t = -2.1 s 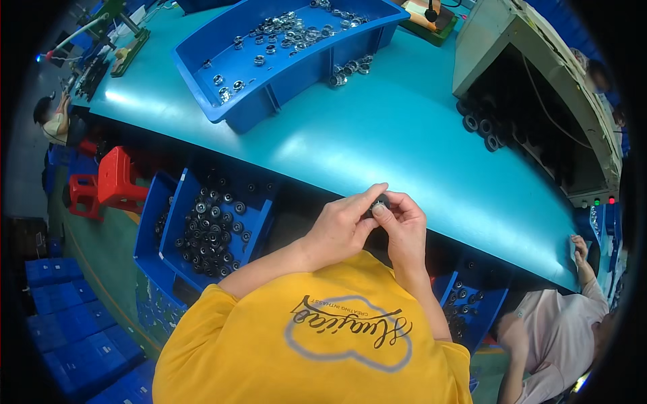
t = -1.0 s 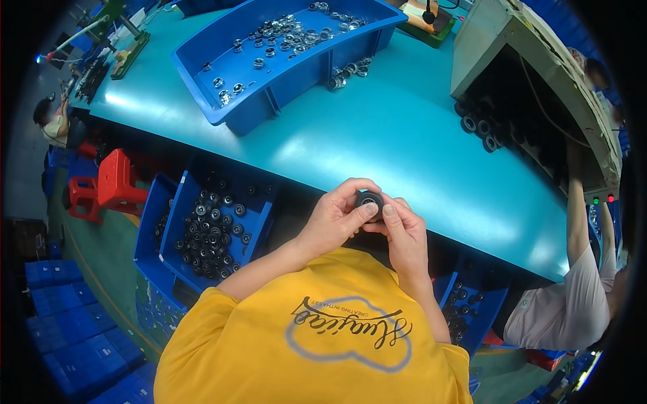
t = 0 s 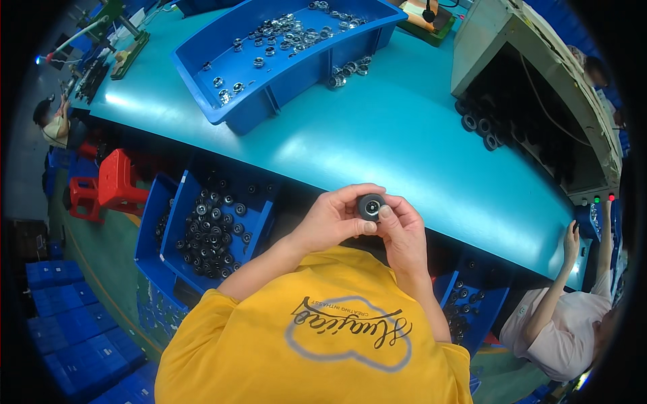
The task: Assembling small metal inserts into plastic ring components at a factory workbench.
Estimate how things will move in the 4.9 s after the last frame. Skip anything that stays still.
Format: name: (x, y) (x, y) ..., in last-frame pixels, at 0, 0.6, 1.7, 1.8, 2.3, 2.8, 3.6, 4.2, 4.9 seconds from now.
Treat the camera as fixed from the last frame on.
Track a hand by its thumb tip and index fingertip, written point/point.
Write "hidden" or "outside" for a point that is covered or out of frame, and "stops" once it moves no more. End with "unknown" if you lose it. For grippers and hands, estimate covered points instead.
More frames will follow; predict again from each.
black ring with metal insert: (372, 207) (369, 203) (373, 202) (370, 202) (219, 212) hidden hidden hidden hidden
black plastic ring: (484, 126) (484, 126) (484, 126) (484, 126) (487, 127) (398, 170) (365, 198) (319, 191) (317, 194)
left hand: (374, 228)/(380, 192) (363, 209)/(363, 194) (373, 223)/(373, 189) (368, 223)/(368, 190) (226, 226)/(221, 206) (362, 213)/(367, 190) (362, 212)/(366, 185) (308, 180)/(348, 183) (308, 185)/(344, 183)
right hand: (380, 209)/(374, 200) (374, 217)/(377, 195) (380, 215)/(384, 183) (378, 214)/(381, 183) (484, 140)/(493, 126) (399, 185)/(412, 157) (366, 216)/(373, 187) (348, 100)/(352, 80) (331, 106)/(336, 83)

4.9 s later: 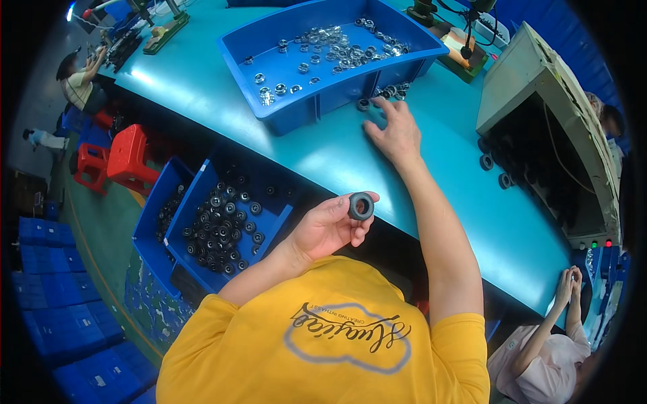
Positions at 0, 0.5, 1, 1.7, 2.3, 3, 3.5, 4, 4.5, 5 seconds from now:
black plastic ring: (361, 206) (355, 214) (383, 214) (394, 219) (389, 219) (395, 229) (394, 224) (391, 218) (395, 217) (404, 233)
chrome metal insert: (363, 104) (371, 117) (408, 213) (394, 226) (381, 223) (386, 232) (382, 228) (384, 225) (385, 222) (396, 234)
left hand: (343, 196)/(375, 200) (337, 201)/(369, 202) (359, 203)/(388, 208) (374, 214)/(394, 210) (388, 228)/(393, 216) (391, 236)/(400, 222) (387, 229)/(393, 218) (384, 223)/(390, 214) (385, 222)/(394, 210) (388, 250)/(411, 220)
right hand: (368, 124)/(376, 103) (364, 122)/(370, 113) (402, 222)/(410, 204) (389, 236)/(401, 221) (380, 242)/(392, 220) (395, 235)/(392, 223) (386, 239)/(401, 215) (384, 233)/(401, 209) (391, 228)/(399, 210) (390, 237)/(395, 226)

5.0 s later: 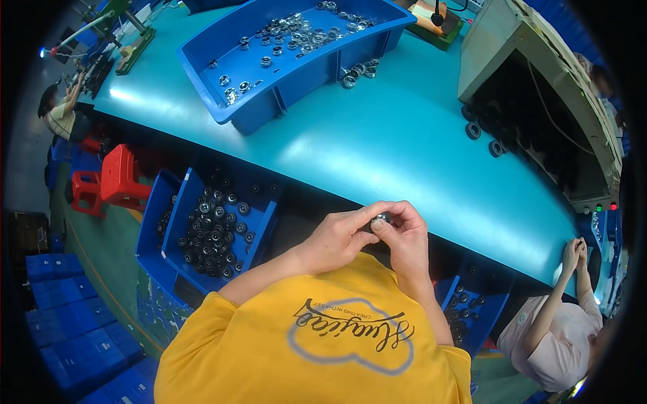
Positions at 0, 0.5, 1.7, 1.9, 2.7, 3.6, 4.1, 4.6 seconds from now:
black plastic ring: (379, 220) (377, 222) (377, 213) (379, 216) (373, 217) (362, 211) (219, 212) hidden
chrome metal insert: (380, 219) (380, 222) (378, 214) (380, 217) (374, 219) (363, 210) hidden hidden
black plastic ring: (473, 130) (473, 130) (473, 130) (473, 130) (473, 130) (473, 130) (475, 131) (403, 177)
left hand: (373, 237)/(392, 203) (374, 239)/(386, 216) (372, 229)/(380, 202) (373, 230)/(382, 200) (368, 229)/(371, 208) (364, 228)/(357, 195) (221, 222)/(217, 205) (366, 206)/(370, 180)
right hand: (373, 223)/(377, 211) (377, 222)/(380, 212) (379, 217)/(380, 205) (382, 217)/(381, 207) (380, 220)/(377, 206) (389, 214)/(383, 200) (478, 145)/(485, 133) (402, 192)/(411, 163)

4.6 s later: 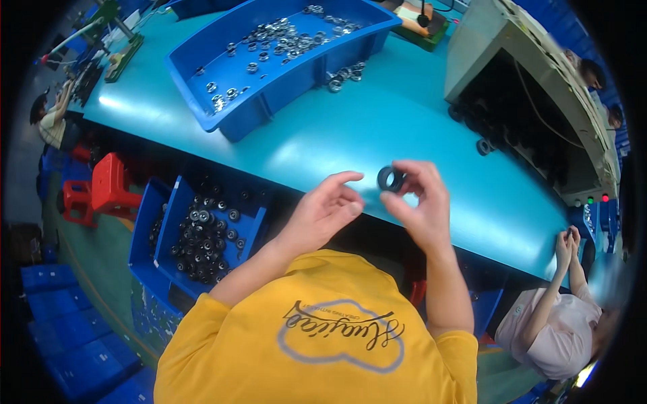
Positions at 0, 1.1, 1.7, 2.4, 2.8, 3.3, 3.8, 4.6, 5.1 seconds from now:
black plastic ring: (390, 179) (305, 196) (307, 202) (345, 204) (345, 204) (355, 208) (352, 206) (353, 210) (352, 215)
chrome metal insert: (335, 85) (335, 85) (356, 116) (377, 212) (376, 210) (361, 209) (381, 209) (355, 217) (351, 218)
left hand: (354, 209)/(358, 183) (295, 193)/(325, 175) (300, 200)/(327, 175) (326, 197)/(350, 183) (326, 198)/(350, 183) (348, 210)/(360, 193) (346, 205)/(362, 190) (358, 217)/(365, 200) (355, 221)/(360, 206)
right hand: (389, 194)/(398, 165) (339, 99)/(345, 81) (348, 125)/(353, 109) (376, 223)/(377, 201) (376, 220)/(375, 199) (361, 222)/(368, 205) (377, 221)/(381, 197) (361, 226)/(366, 209) (360, 224)/(359, 206)

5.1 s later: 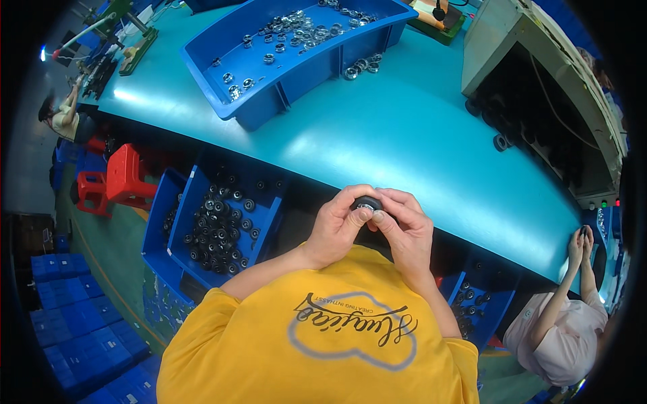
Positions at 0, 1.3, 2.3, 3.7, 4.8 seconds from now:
black plastic ring: (367, 205) (382, 208) (375, 209) (360, 208) hidden
chrome metal insert: (366, 209) (382, 210) (377, 209) (362, 208) hidden
black plastic ring: (500, 142) (500, 142) (500, 142) (500, 142) (405, 184)
left hand: (370, 212)/(376, 197) (380, 224)/(390, 194) (376, 229)/(384, 194) (361, 221)/(357, 193) (378, 192)/(390, 176)
right hand: (375, 216)/(375, 198) (380, 210)/(383, 203) (380, 213)/(378, 201) (375, 210)/(368, 204) (398, 202)/(426, 171)

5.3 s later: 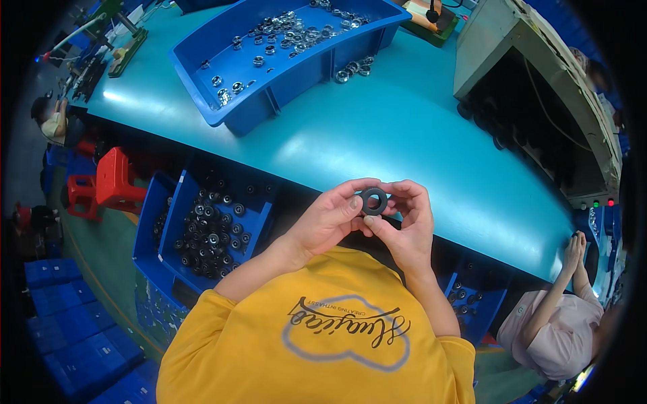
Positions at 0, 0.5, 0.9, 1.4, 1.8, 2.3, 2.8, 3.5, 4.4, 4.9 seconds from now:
black plastic ring: (373, 201) (367, 202) (359, 200) (343, 197) (325, 198) (321, 198) (349, 195) (358, 201) stops
chrome metal insert: (342, 76) (342, 76) (342, 76) (342, 76) (342, 76) (359, 121) (381, 191) (374, 207) (376, 202) (387, 201)
left hand: (358, 197)/(380, 185) (373, 219)/(370, 186) (367, 216)/(361, 189) (353, 210)/(348, 183) (341, 211)/(331, 183) (340, 211)/(327, 182) (340, 198)/(359, 183) (343, 198)/(368, 190) stops
right hand: (369, 220)/(393, 188) (364, 221)/(382, 182) (362, 221)/(373, 181) (385, 152)/(378, 124) (347, 90)/(353, 68) (351, 98)/(356, 88) (375, 201)/(383, 186) (365, 217)/(378, 204) (372, 215)/(384, 202) (384, 213)/(390, 201)

